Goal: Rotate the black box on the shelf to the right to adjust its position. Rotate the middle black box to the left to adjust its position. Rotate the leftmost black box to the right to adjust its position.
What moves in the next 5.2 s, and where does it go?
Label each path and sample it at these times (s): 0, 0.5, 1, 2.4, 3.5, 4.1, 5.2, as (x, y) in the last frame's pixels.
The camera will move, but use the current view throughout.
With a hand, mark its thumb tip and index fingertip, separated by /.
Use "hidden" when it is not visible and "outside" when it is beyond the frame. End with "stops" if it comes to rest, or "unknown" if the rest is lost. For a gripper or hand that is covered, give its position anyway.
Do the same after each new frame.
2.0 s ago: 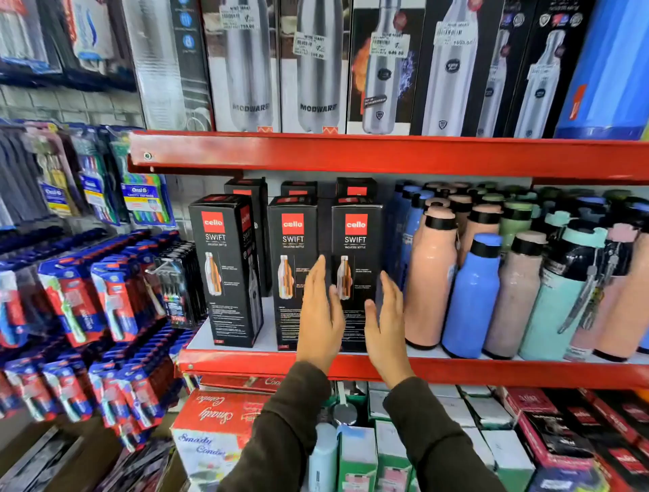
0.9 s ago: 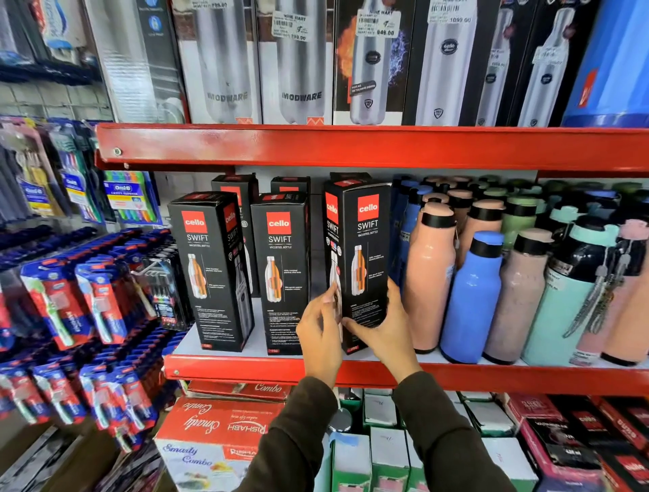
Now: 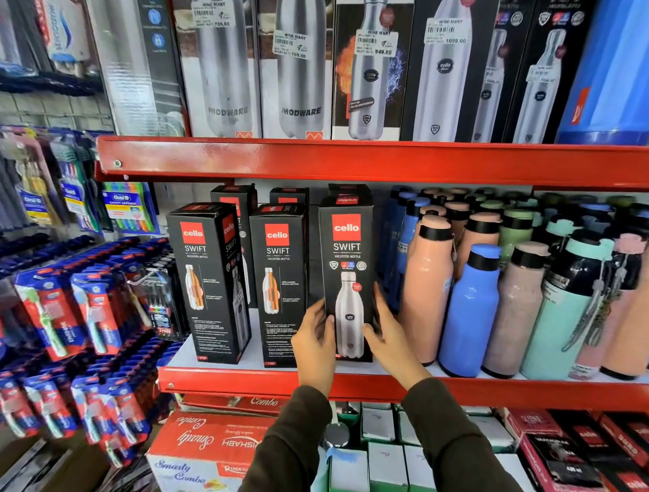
left hand: (330, 320)/(325, 302) (330, 328)/(328, 306) (334, 330)/(327, 305) (239, 316)/(261, 304) (257, 322)/(256, 307) (259, 331)/(258, 309) (181, 320)/(188, 306)
right hand: (365, 326)/(371, 281) (368, 331)/(373, 286) (369, 332)/(374, 312) (263, 341)/(307, 303) (294, 336)/(303, 295) (299, 337)/(307, 300) (222, 341)/(235, 308)

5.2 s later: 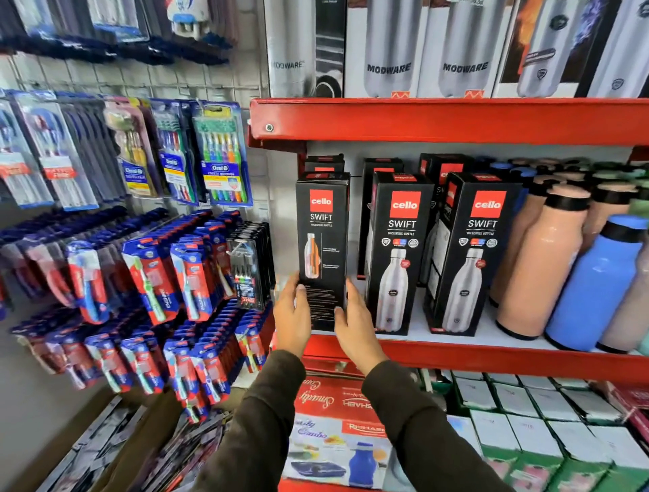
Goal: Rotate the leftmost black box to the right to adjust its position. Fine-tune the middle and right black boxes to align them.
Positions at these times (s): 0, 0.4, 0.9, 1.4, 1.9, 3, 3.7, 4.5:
left hand: (300, 288)/(300, 275) (284, 292)/(297, 274) (293, 279)/(290, 261) (298, 281)/(299, 270) (300, 287)/(299, 274) (296, 301)/(292, 287) (374, 293)/(361, 275) (374, 301)/(369, 289)
right hand: (338, 309)/(345, 278) (309, 305)/(337, 270) (313, 304)/(344, 263) (331, 295)/(342, 261) (337, 299)/(342, 264) (341, 305)/(343, 286) (409, 296)/(415, 281) (418, 308)/(416, 288)

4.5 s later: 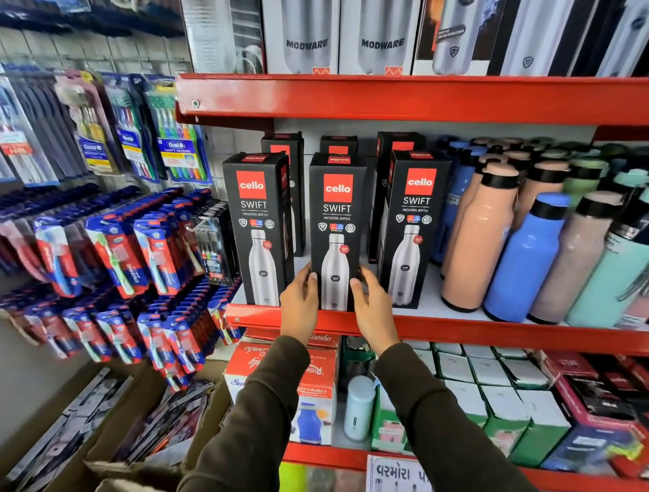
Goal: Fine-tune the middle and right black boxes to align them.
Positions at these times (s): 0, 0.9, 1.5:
left hand: (313, 273)/(313, 263) (390, 268)/(378, 253) (387, 277)/(380, 264)
right hand: (353, 281)/(356, 262) (422, 270)/(428, 257) (425, 281)/(424, 264)

